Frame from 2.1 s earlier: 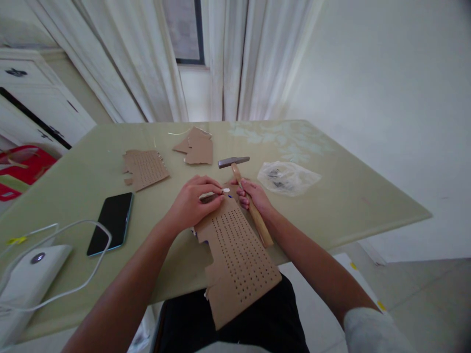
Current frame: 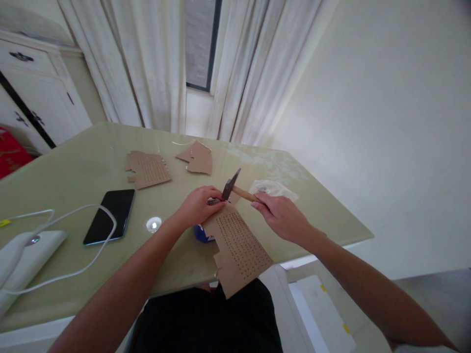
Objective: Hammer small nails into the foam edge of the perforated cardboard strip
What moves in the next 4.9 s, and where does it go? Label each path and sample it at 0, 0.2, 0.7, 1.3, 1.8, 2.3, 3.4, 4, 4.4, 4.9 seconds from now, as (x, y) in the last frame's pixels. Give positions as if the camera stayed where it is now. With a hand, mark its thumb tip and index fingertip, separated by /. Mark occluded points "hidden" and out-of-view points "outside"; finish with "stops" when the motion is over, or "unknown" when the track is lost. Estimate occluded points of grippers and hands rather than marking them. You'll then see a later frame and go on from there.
long perforated cardboard strip: (235, 243) (236, 245) (235, 244) (235, 246) (234, 242) (233, 235) (248, 265) (255, 264) (262, 277) (270, 289)
wooden-handled hammer: (255, 199) (258, 193) (255, 199) (251, 203) (257, 196) (259, 210) (268, 215) stops
left hand: (224, 202)/(226, 204) (225, 202)/(227, 203) (230, 209)/(224, 200) (228, 207)/(224, 200) (226, 199)/(223, 199) (218, 187)/(216, 190) (242, 243)/(229, 235) (249, 260)/(239, 252) (251, 276)/(251, 273) (258, 307)/(256, 298)
right hand: (254, 201)/(256, 207) (255, 197)/(256, 204) (252, 203)/(255, 210) (247, 206)/(249, 213) (256, 197)/(253, 199) (247, 207)/(245, 203) (256, 244)/(258, 242) (263, 261)/(269, 255) (277, 278)/(283, 270) (293, 302)/(297, 293)

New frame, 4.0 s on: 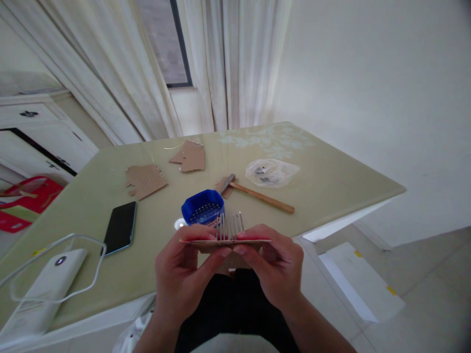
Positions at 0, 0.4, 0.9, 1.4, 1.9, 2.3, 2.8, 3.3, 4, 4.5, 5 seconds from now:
long perforated cardboard strip: (228, 250) (229, 263) (232, 275) (230, 273) (229, 273) (237, 308) (240, 312) (239, 320) (237, 325) (235, 330) (232, 338)
left hand: (225, 247)/(213, 241) (226, 262)/(216, 261) (222, 293)/(221, 284) (216, 307)/(223, 293) (218, 307)/(229, 298) (227, 262)/(221, 257) (190, 260)/(205, 260) (207, 271)/(214, 270) (211, 274)/(219, 274) (216, 283)/(219, 276) (211, 292)/(220, 283)
right hand: (235, 246)/(238, 239) (247, 261)/(245, 253) (258, 284)/(251, 276) (256, 298)/(238, 285) (251, 305)/(234, 293) (234, 258)/(236, 259) (236, 255)/(233, 252) (230, 267)/(230, 260) (230, 272)/(237, 271) (233, 276)/(239, 277) (232, 286)/(242, 290)

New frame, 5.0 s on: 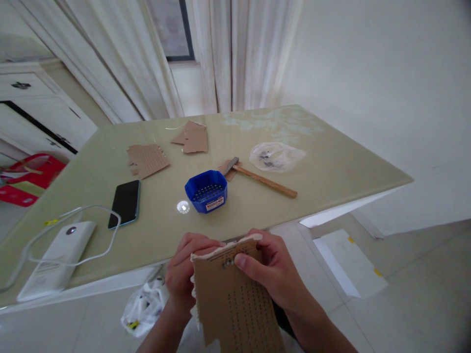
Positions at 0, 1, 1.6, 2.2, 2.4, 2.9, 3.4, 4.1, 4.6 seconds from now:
long perforated cardboard strip: (235, 300) (235, 299) (247, 251) (222, 178) (224, 187) (217, 186) stops
small steel nail: hidden hidden hidden hidden hidden (211, 138) (195, 156) (182, 171) hidden
left hand: (216, 262)/(224, 255) (214, 256)/(218, 255) (206, 213)/(181, 182) (185, 148)/(183, 137) (199, 138)/(200, 133) (208, 136)/(212, 142) unknown
right hand: (235, 258)/(244, 262) (237, 255)/(241, 258) (256, 194)/(255, 194) (216, 134)/(218, 139) (218, 143)/(219, 147) (219, 144)/(218, 147) (221, 146)/(222, 150) (222, 144)/(223, 148) (218, 148)/(219, 152)

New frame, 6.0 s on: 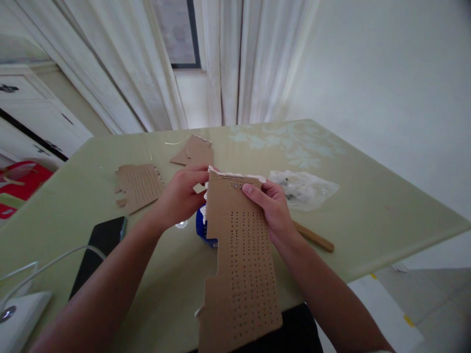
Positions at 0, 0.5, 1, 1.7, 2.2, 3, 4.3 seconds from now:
long perforated cardboard strip: (239, 260) (238, 260) (233, 253) (232, 244) (240, 258) (241, 258) (235, 247)
left hand: (214, 188)/(224, 187) (218, 194)/(225, 192) (229, 185)/(232, 187) (177, 204)/(175, 202) (204, 187)/(210, 181) (227, 197)/(229, 199) (178, 185)/(177, 185)

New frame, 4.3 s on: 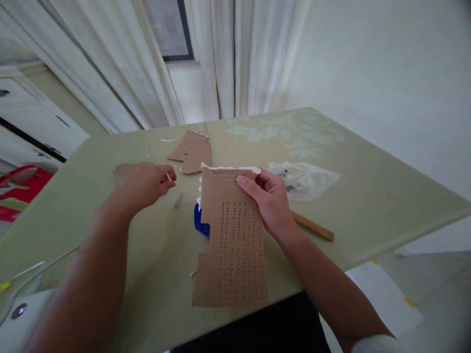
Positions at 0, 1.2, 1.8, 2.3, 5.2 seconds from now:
long perforated cardboard strip: (231, 240) (238, 254) (232, 261) (229, 246) (230, 257)
left hand: (175, 182)/(174, 181) (219, 195)/(223, 191) (226, 186)/(229, 188) (172, 183)/(172, 183) (185, 183)/(187, 183)
right hand: (236, 178)/(237, 180) (238, 182)/(239, 181) (230, 186)/(234, 187) (234, 180)/(236, 180) (236, 186)/(243, 190)

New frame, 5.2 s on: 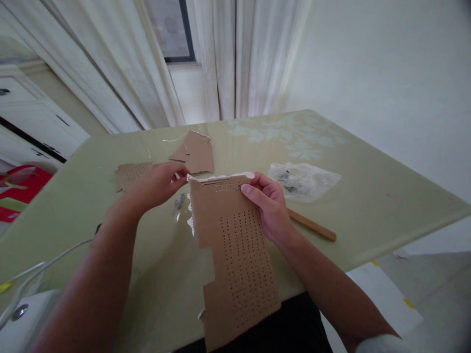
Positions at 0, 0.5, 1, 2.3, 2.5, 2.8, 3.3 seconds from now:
left hand: (188, 183)/(189, 183) (219, 203)/(224, 194) (217, 185)/(220, 176) (175, 198)/(175, 198) unknown

